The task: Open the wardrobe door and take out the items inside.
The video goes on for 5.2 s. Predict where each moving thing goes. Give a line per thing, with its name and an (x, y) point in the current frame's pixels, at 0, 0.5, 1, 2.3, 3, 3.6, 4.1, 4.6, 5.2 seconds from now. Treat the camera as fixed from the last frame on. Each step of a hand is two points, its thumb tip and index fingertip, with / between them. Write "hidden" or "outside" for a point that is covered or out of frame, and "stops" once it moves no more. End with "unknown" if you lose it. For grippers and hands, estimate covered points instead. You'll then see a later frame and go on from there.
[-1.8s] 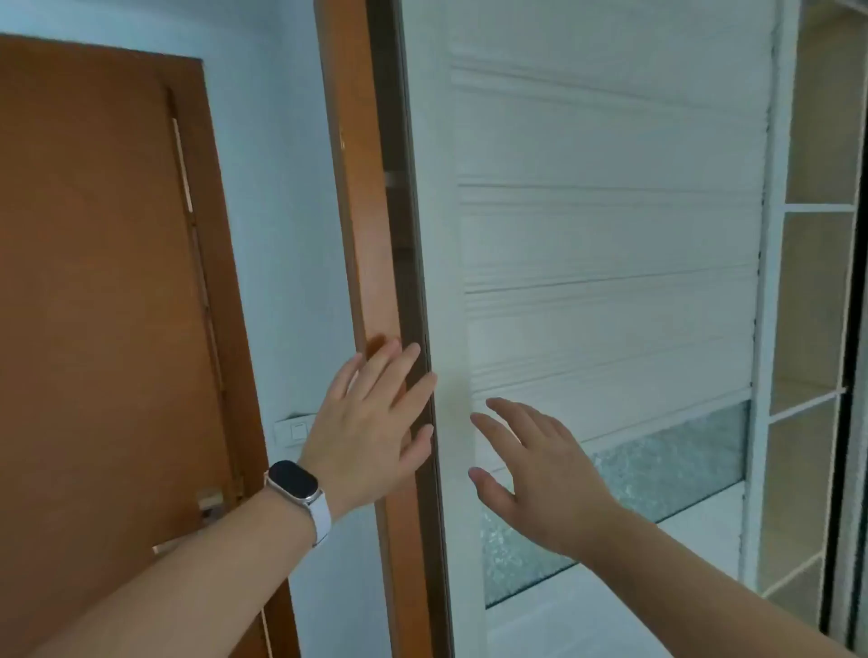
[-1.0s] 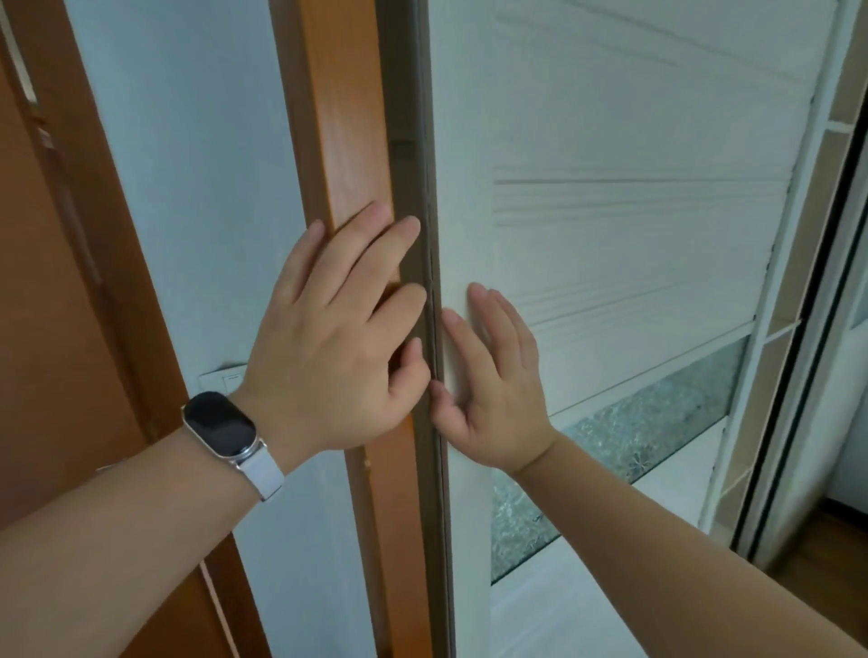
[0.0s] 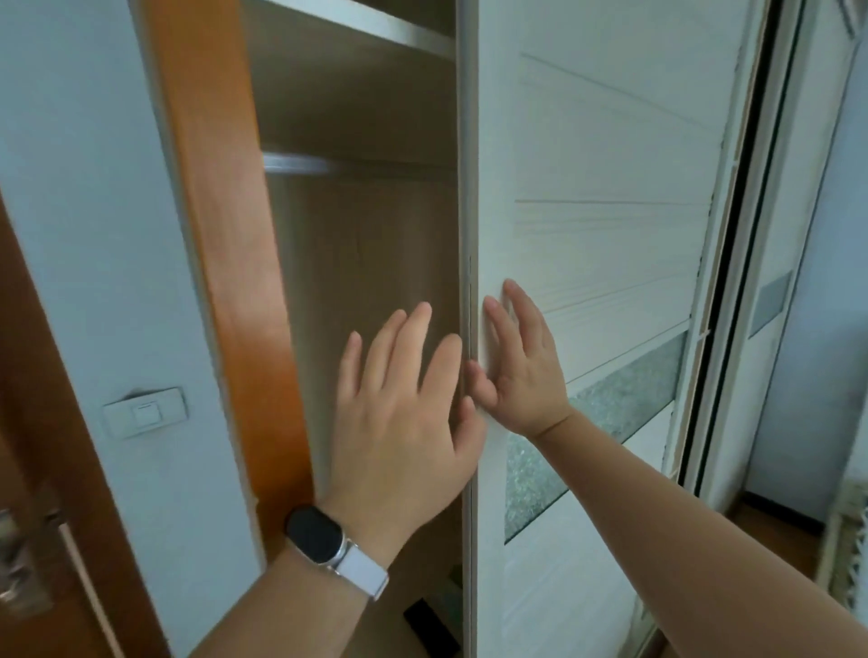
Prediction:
white sliding wardrobe door: (597, 298) (633, 292) (659, 283) (693, 296) (697, 287) (666, 362) (666, 362) (666, 362) hidden
left hand: (464, 392)/(447, 337) (564, 428)/(538, 373) (619, 388)/(592, 350) (661, 370)/(653, 326) (651, 371)/(650, 333) (517, 453)/(508, 434) (450, 536)/(437, 517) (452, 596)/(435, 581) (443, 630)/(413, 632)
right hand: (466, 350)/(489, 292) (544, 323)/(561, 278) (596, 308)/(610, 271) (657, 293)/(677, 264) (657, 298)/(673, 267) (560, 425)/(557, 406) (496, 498)/(493, 492) (501, 554)/(499, 547) (498, 599)/(501, 587)

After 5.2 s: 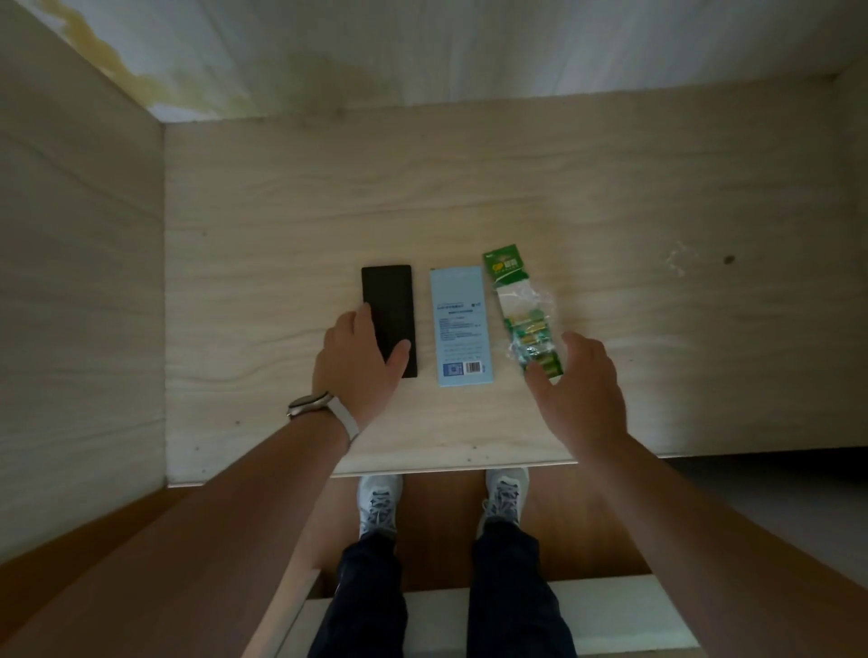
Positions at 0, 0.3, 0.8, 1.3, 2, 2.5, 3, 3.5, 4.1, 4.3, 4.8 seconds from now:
black tool case sleeve: (389, 319) (389, 320) (395, 318) (396, 320) (380, 340) (369, 350) (365, 352) (367, 351) (373, 346) (372, 343) (322, 321)
light blue flat box: (461, 326) (461, 326) (461, 326) (461, 326) (461, 326) (461, 326) (474, 308) (475, 315) (468, 313) (468, 302) (467, 288)
green battery pack: (523, 311) (523, 309) (521, 307) (519, 313) (463, 310) (469, 308) (475, 298) (473, 305) (453, 308) (455, 295) (443, 280)
left hand: (402, 340)/(361, 303) (419, 332)/(360, 302) (412, 326)/(384, 318) (406, 330)/(384, 323) (387, 348)/(369, 342) (373, 359)/(353, 353) (369, 362)/(348, 355) (371, 360)/(351, 353) (378, 353)/(358, 349) (377, 349)/(357, 346) (325, 334)/(302, 329)
right hand: (531, 361)/(559, 342) (515, 355)/(551, 335) (504, 355)/(542, 340) (510, 365)/(544, 339) (448, 362)/(484, 336) (431, 369)/(492, 341) (453, 364)/(502, 338) (470, 368)/(484, 338) (454, 363)/(473, 349) (453, 355)/(471, 341) (439, 372)/(471, 348)

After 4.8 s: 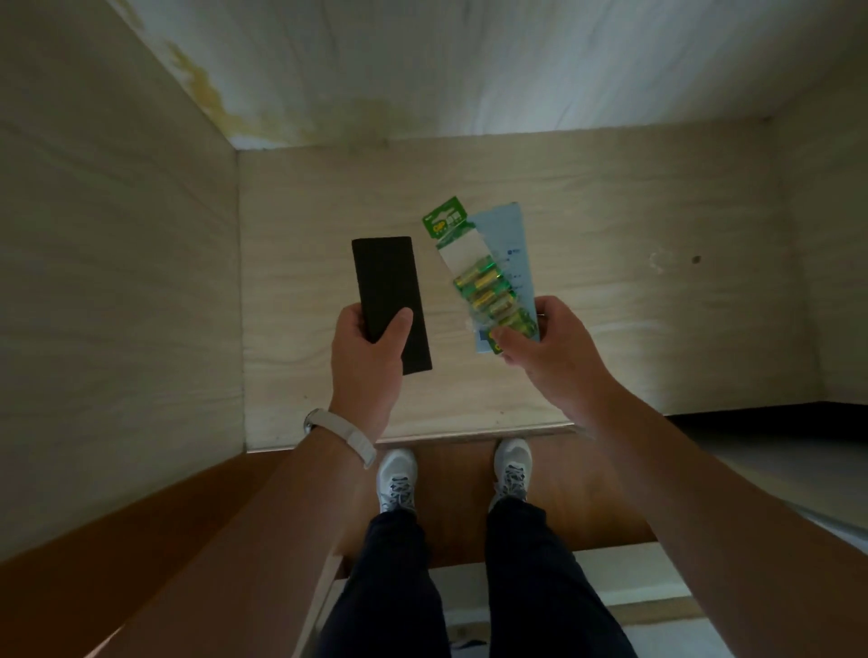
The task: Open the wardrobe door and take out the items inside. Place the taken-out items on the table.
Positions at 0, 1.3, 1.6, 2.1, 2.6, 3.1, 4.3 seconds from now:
black tool case sleeve: (392, 304) outside outside hidden hidden hidden hidden
left hand: (404, 309)/(386, 306) outside outside unknown
right hand: (491, 333)/(510, 318) outside unknown

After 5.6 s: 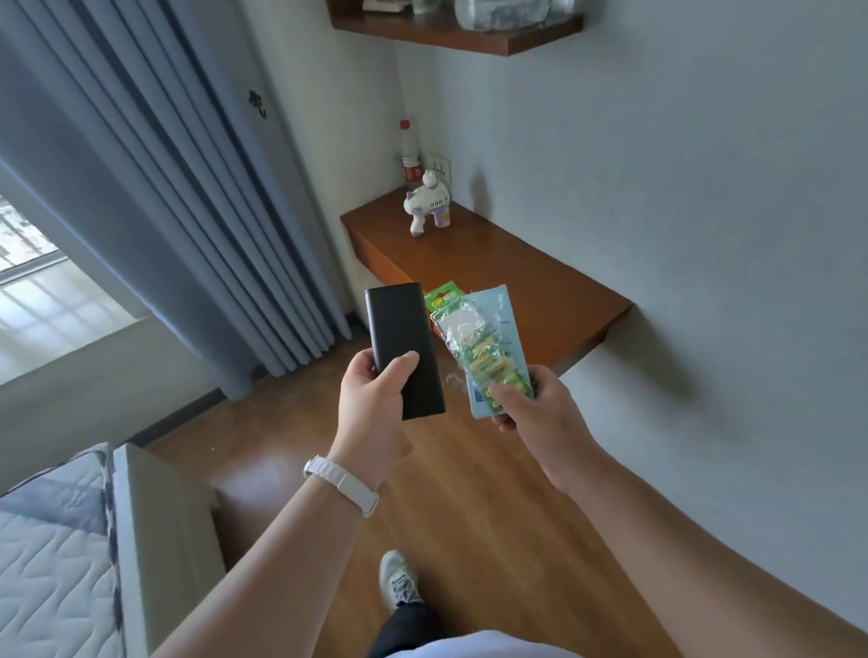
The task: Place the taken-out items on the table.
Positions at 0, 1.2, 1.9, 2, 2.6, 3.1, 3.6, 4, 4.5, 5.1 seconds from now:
black tool case sleeve: (404, 350) (365, 222) (442, 205) (451, 207) (469, 224) (472, 235) (474, 231) (471, 226) (459, 221) (452, 205)
light blue flat box: (498, 349) (438, 218) (485, 212) (491, 213) (512, 268) (525, 290) stops
green battery pack: (476, 345) (422, 205) (474, 202) (480, 204) (507, 263) (518, 285) (517, 280) (514, 280) (492, 264) (484, 248)
left hand: (414, 357)/(402, 355) (366, 219)/(365, 227) (441, 198)/(440, 204) (449, 200)/(450, 207) (470, 218)/(471, 226) (474, 230)/(473, 236) (476, 226)/(475, 231) (472, 221)/(472, 227) (462, 215)/(460, 221) (454, 198)/(454, 204)
right hand: (488, 380)/(499, 375) (428, 230)/(437, 234) (468, 222)/(478, 225) (473, 224)/(483, 225) (493, 272)/(502, 279) (505, 294)/(518, 305) (504, 288)/(531, 299) (502, 291)/(523, 298) (478, 275)/(495, 283) (467, 255)/(494, 265)

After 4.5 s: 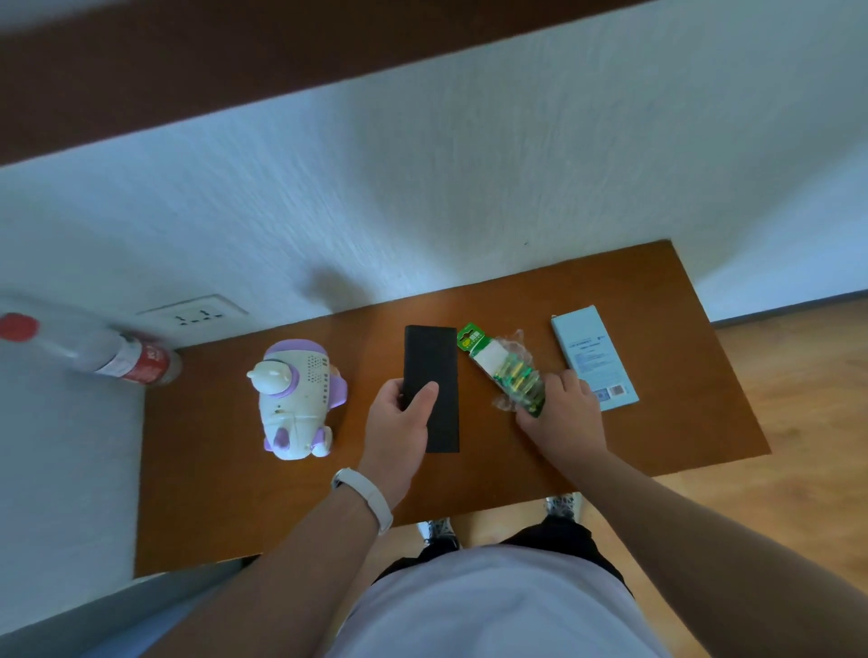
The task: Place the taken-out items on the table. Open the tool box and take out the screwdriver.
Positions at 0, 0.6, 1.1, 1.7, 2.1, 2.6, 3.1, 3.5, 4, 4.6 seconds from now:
black tool case sleeve: (431, 387) (394, 396) (334, 393) (278, 415) (288, 422) (329, 380) (333, 377) (321, 395) (342, 403) (328, 358)
black screwdriver bit tray: hidden hidden hidden hidden (322, 309) (357, 282) (358, 279) (353, 289) (359, 303) (310, 281)
green battery pack: (503, 368) (484, 365) hidden hidden hidden (493, 379) stops
left hand: (429, 378)/(426, 382) (401, 376)/(401, 378) (344, 341)/(377, 359) (319, 358)/(332, 361) (324, 359)/(337, 361) (362, 336)/(370, 334) (366, 335)/(368, 326) (344, 316)/(370, 331) (357, 340)/(364, 327) (316, 314)/(325, 304)
right hand: (516, 405)/(540, 386) (481, 404)/(513, 369) (406, 320)/(403, 368) (335, 356)/(331, 372) (339, 358)/(330, 366) (370, 333)/(357, 335) (373, 337)/(358, 326) (354, 321)/(350, 335) (365, 333)/(347, 328) (381, 373)/(394, 391)

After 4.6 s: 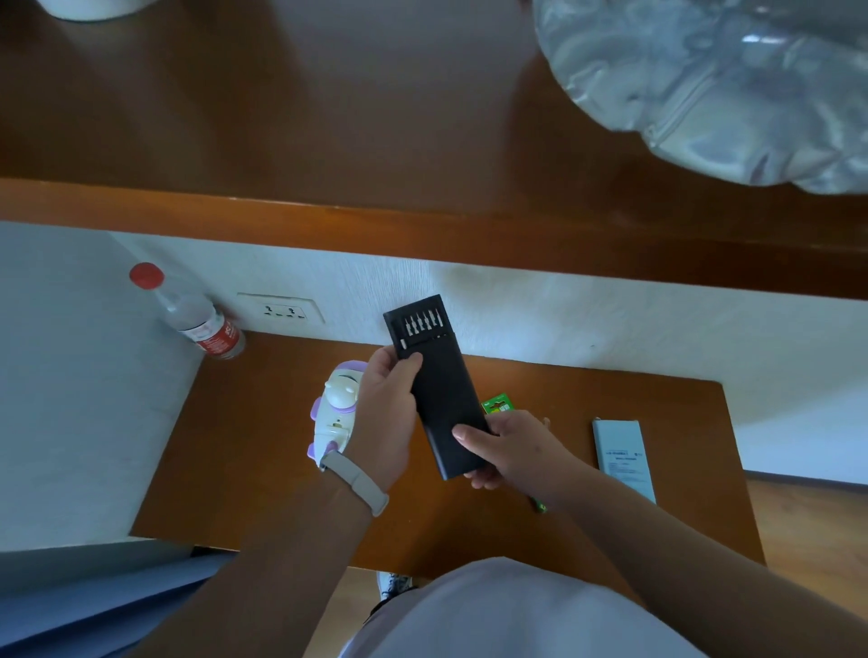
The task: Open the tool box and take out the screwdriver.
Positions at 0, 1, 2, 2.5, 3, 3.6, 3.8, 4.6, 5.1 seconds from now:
black tool case sleeve: (446, 408) (609, 435) (790, 505) (719, 483) (693, 511) stops
black screwdriver bit tray: (418, 324) (569, 346) (662, 402) (690, 420) (709, 428) (713, 427) (707, 427) (584, 422) (526, 416)
left hand: (413, 354)/(422, 348) (559, 345)/(570, 355) (650, 369)/(652, 380) (682, 382)/(679, 390) (706, 388)/(703, 398) (724, 376)/(720, 391) (715, 374)/(707, 390) (593, 368)/(591, 385) (518, 408)/(547, 383)
right hand: (453, 426)/(456, 446) (631, 455)/(621, 472) (802, 527)/(797, 546) (710, 516)/(717, 518) (701, 497)/(694, 497) (755, 416)/(750, 413) (738, 414)/(728, 401) (599, 404)/(587, 399) (542, 402)/(531, 388)

